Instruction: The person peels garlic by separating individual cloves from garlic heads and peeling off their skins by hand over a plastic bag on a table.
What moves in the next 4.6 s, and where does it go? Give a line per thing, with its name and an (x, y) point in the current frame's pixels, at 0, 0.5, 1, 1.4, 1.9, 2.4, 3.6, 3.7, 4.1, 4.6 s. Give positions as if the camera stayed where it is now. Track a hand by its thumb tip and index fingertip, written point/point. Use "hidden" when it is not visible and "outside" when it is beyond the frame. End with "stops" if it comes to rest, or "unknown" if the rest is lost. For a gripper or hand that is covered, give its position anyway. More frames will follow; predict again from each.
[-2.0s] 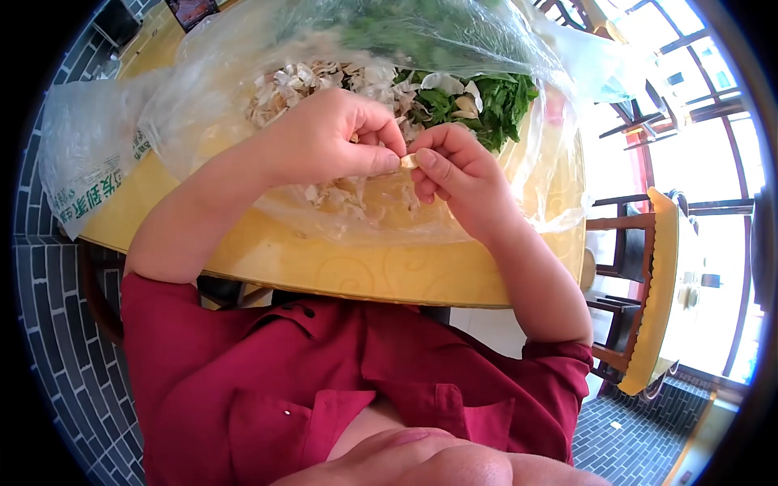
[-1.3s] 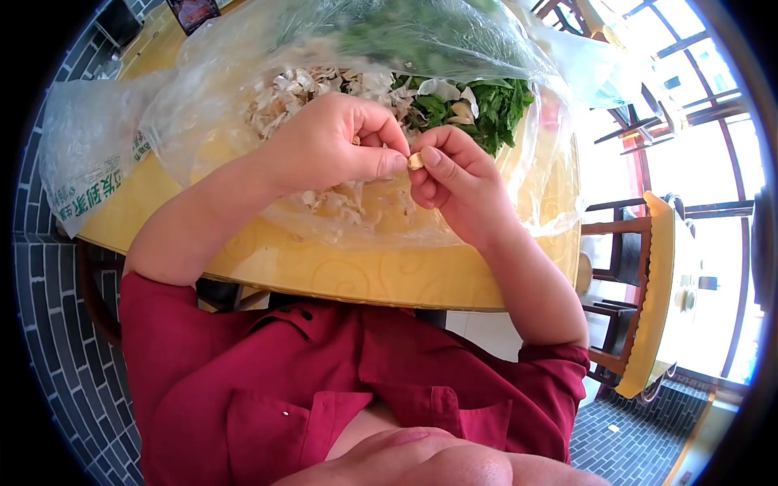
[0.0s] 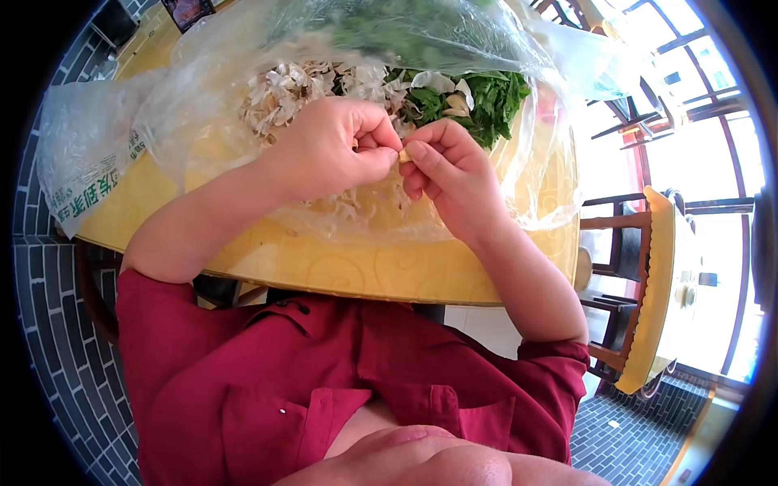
small garlic clove: (404, 156) (407, 143) (415, 134) (428, 128) (402, 140) (403, 142) (401, 148) (406, 149) (429, 133) (409, 146)
left hand: (386, 157)/(386, 155) (385, 139)/(387, 139) (382, 149)/(387, 150) (377, 114)/(372, 114) (390, 138)/(389, 133) (389, 137)/(388, 137) (383, 138)/(383, 139) (378, 132)/(377, 132) (371, 106)/(369, 105) (394, 144)/(398, 132)
right hand: (416, 143)/(411, 144) (417, 138)/(415, 130) (416, 142)/(407, 135) (432, 126)/(420, 123) (408, 153)/(414, 136) (405, 154)/(413, 139) (404, 158)/(410, 141) (409, 156)/(416, 139) (435, 137)/(434, 118) (423, 141)/(407, 140)

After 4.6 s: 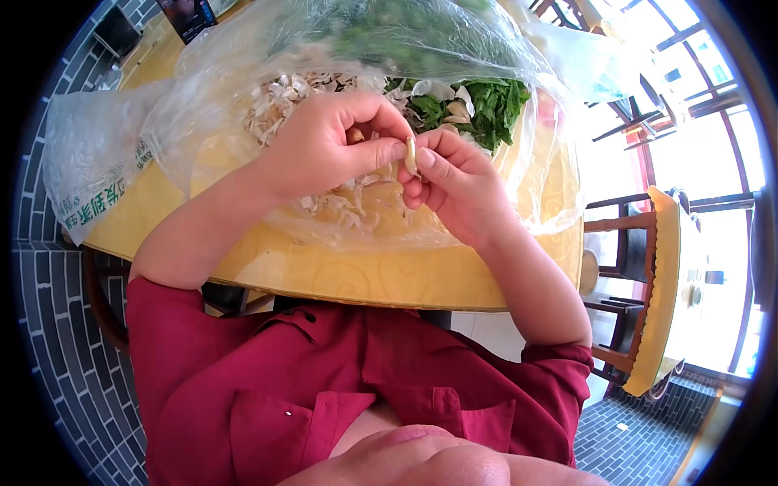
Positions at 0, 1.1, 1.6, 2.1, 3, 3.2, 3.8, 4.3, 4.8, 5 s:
small garlic clove: (411, 154) (410, 158) (409, 150) (422, 154) (418, 146) (410, 153) (400, 157) (441, 131) (422, 140) (415, 145)
left hand: (396, 152)/(400, 141) (396, 147)/(401, 142) (389, 143)/(396, 142) (379, 143)/(380, 137) (389, 126)/(388, 128) (394, 154)/(388, 152) (383, 161)/(388, 158) (371, 140)/(375, 144) (377, 129)/(388, 124) (390, 139)/(395, 133)
right hand: (424, 149)/(408, 149) (419, 160)/(412, 153) (416, 159)/(411, 150) (415, 164)/(415, 143) (422, 150)/(416, 139) (416, 158)/(416, 146) (413, 164)/(414, 155) (444, 135)/(443, 127) (432, 144)/(425, 135) (429, 145)/(419, 136)

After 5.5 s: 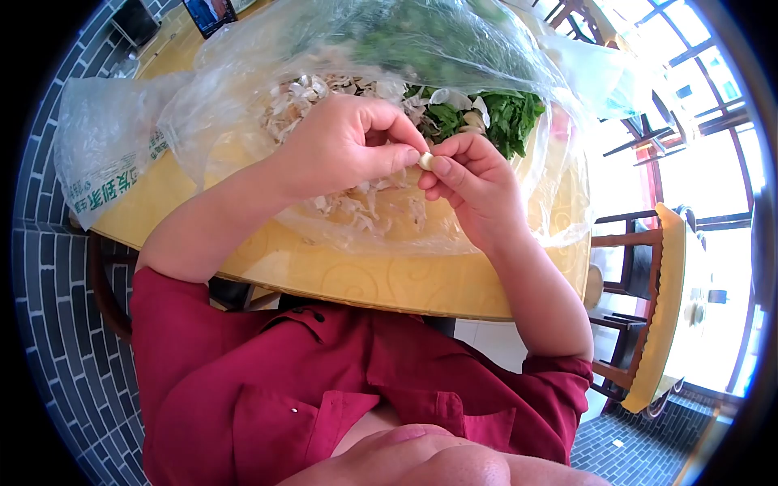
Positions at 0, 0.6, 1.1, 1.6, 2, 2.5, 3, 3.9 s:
small garlic clove: (427, 162) (426, 158) (425, 160) (423, 166) (422, 158) (434, 170) (433, 149) (425, 200)
left hand: (410, 156)/(415, 151) (410, 152)/(412, 147) (412, 159)/(410, 153) (402, 162)/(408, 159) (395, 152)/(398, 147) (393, 151)/(404, 143) (400, 124)/(389, 125) (412, 219)/(395, 199)
right hand: (439, 159)/(435, 153) (443, 158)/(439, 148) (441, 161)/(442, 150) (435, 169)/(439, 158) (436, 160)/(429, 140) (436, 182)/(430, 157) (442, 159)/(435, 150) (446, 192)/(440, 190)

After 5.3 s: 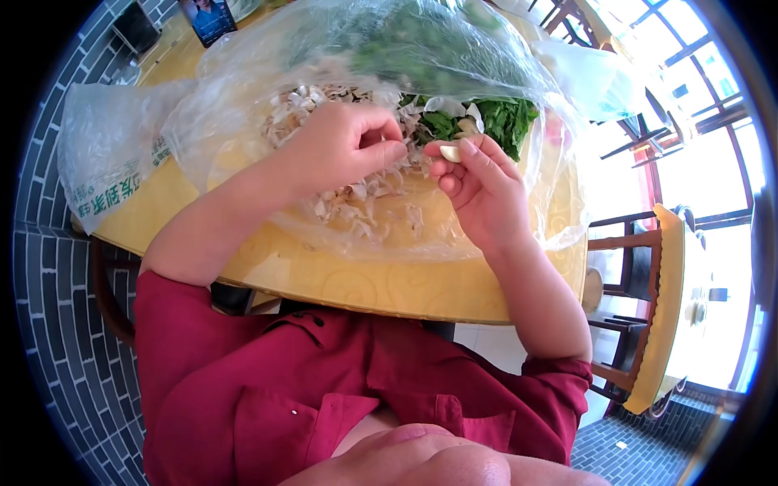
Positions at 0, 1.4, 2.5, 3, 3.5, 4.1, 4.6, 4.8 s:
small garlic clove: (450, 153) hidden hidden hidden hidden (466, 195) (477, 175) (470, 182)
slender garlic clove: hidden (427, 173) (424, 174) (421, 178) (421, 173) (425, 171) (437, 155) (429, 162)
left hand: (383, 152)/(390, 143) (420, 165)/(409, 167) (414, 175)/(417, 172) (410, 179)/(413, 179) (411, 172)/(416, 173) (396, 173)/(405, 177) (396, 141)/(394, 138) (405, 158)/(406, 149)
right hand: (468, 143)/(458, 147) (422, 185)/(423, 163) (427, 183)/(431, 167) (425, 186)/(428, 172) (426, 180)/(430, 168) (424, 181)/(428, 168) (443, 156)/(430, 150) (432, 165)/(425, 157)

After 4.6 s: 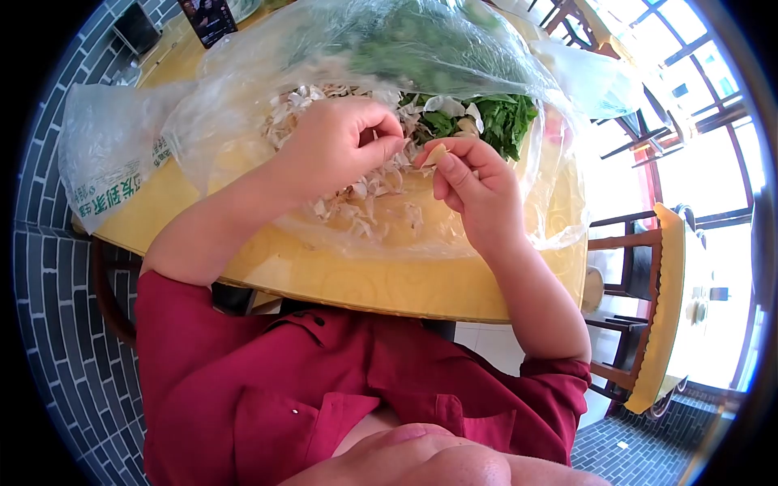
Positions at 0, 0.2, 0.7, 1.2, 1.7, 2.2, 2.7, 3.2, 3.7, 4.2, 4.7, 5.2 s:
small garlic clove: (475, 174) (468, 180) (461, 191) (462, 193) (461, 194) (460, 196) (459, 193) (461, 192) (466, 188) (460, 193) stops
slender garlic clove: (435, 154) (427, 161) (417, 167) (418, 168) (417, 170) (414, 173) (416, 170) (419, 171) (420, 165) (419, 172) stops
left hand: (395, 141)/(393, 138) (403, 158)/(405, 149) (399, 165)/(405, 159) (406, 169)/(406, 166) (407, 169)/(406, 169) (404, 169)/(404, 169) (403, 168)/(403, 169) (386, 160)/(391, 162) (401, 152)/(406, 142) (404, 170)/(405, 161) (401, 174)/(401, 168) (398, 173)/(399, 171)
right hand: (442, 155)/(428, 149) (431, 164)/(423, 156) (420, 178)/(424, 167) (422, 180)/(426, 168) (420, 181)/(423, 169) (420, 183)/(422, 171) (419, 181)/(423, 167) (420, 179)/(426, 165) (424, 174)/(431, 162) (420, 180)/(425, 167) (418, 181)/(422, 169) (415, 185)/(420, 175)

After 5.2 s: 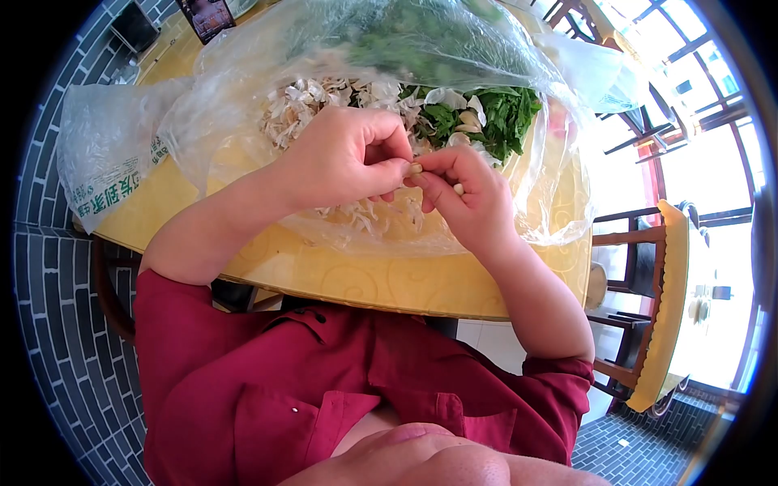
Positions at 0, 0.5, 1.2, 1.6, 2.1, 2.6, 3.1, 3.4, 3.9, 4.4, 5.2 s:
small garlic clove: (458, 188) (457, 188) (470, 183) (466, 189) (466, 192) (478, 181) (475, 185) (470, 183) (472, 176) (459, 187) (458, 187)
slender garlic clove: (415, 169) (412, 170) (431, 159) (420, 169) (418, 180) (429, 168) (421, 169) (418, 183) (424, 169) (421, 167) (418, 177)
left hand: (399, 167)/(399, 165) (393, 164)/(395, 163) (416, 160)/(413, 156) (408, 175)/(405, 168) (409, 185)/(399, 189) (415, 168)/(411, 180) (397, 163)/(399, 177) (392, 171)/(401, 178) (408, 166)/(403, 173) (401, 165)/(400, 163) (398, 140)/(393, 139)
right hand: (416, 179)/(422, 169) (416, 178)/(422, 169) (429, 167)/(436, 150) (421, 180)/(428, 156) (421, 185)/(427, 175) (438, 176)/(442, 164) (431, 176)/(434, 163) (433, 181)/(433, 173) (434, 174)/(433, 146) (413, 183)/(428, 154) (415, 184)/(424, 162)

